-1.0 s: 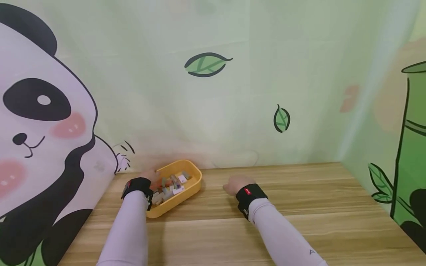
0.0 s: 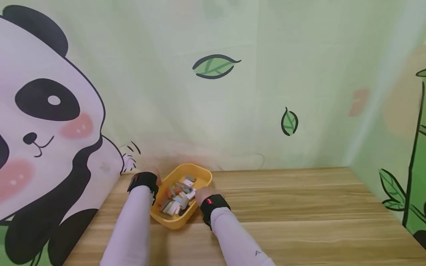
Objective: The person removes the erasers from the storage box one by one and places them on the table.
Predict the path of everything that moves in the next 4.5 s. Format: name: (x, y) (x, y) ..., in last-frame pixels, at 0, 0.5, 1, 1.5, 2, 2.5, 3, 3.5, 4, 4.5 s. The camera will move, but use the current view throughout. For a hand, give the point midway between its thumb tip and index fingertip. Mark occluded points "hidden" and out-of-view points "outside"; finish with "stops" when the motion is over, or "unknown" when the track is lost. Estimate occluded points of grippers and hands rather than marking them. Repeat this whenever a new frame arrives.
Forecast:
yellow plastic storage box: (181, 196) (197, 200) (218, 202) (237, 213) (243, 217) stops
left hand: (160, 181) (176, 192) (196, 199) (211, 209) (215, 211) (215, 207) (215, 201) stops

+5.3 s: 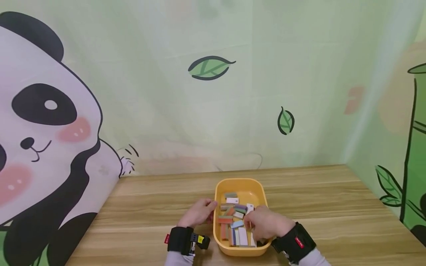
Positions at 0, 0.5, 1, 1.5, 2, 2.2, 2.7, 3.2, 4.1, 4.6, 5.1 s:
long gray eraser: hidden hidden (288, 190) (312, 197) (311, 204) (311, 204) hidden hidden (315, 207) stops
right hand: (248, 225) (243, 215) (274, 185) (300, 192) (299, 197) (300, 198) (299, 191) (281, 183) (248, 209) (242, 224) (245, 231)

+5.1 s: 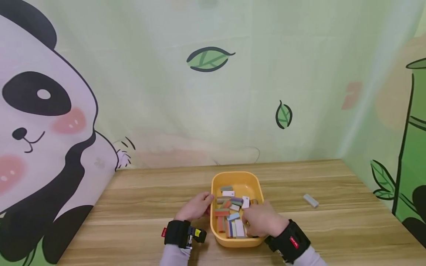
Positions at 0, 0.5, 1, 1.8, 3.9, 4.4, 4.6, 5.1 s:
right hand: (242, 224) (241, 225) (239, 221) (243, 224) (326, 203) (325, 203) (323, 204) (325, 180)

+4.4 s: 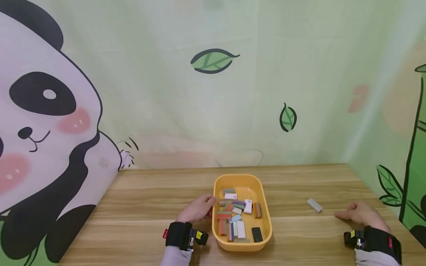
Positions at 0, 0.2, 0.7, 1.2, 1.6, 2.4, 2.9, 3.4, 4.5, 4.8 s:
wide white eraser: (241, 230) (241, 230) (241, 230) (241, 230) (241, 230) (241, 230) (240, 229) (240, 227) (292, 186) (323, 186)
right hand: (329, 208) (327, 208) (329, 184) (296, 171) (254, 187) (234, 223) (232, 224) (230, 223) (279, 183) (307, 182)

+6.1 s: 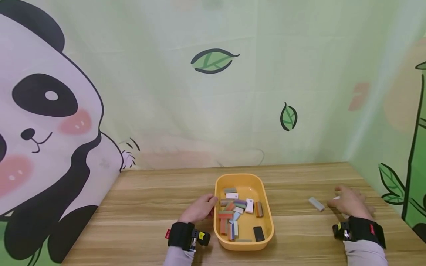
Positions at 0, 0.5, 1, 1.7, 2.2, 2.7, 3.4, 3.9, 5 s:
blue and orange eraser bunch: (233, 231) (233, 231) (233, 231) (233, 231) (233, 231) (233, 232) (236, 228) (236, 228) (266, 198)
right hand: (321, 190) (322, 172) (299, 165) (230, 216) (224, 223) (224, 222) (231, 219) (233, 218) (256, 195)

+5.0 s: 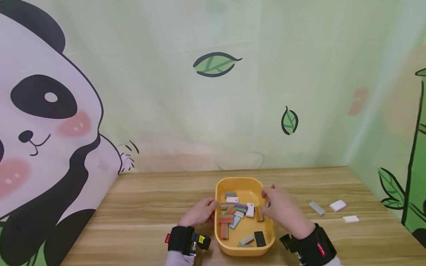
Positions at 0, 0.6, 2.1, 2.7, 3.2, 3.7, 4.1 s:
blue and orange eraser bunch: (268, 202) (300, 195) (301, 207) hidden hidden (298, 210) (298, 210)
right hand: (257, 199) (287, 194) (286, 204) (278, 191) (234, 183) (223, 189) (221, 186)

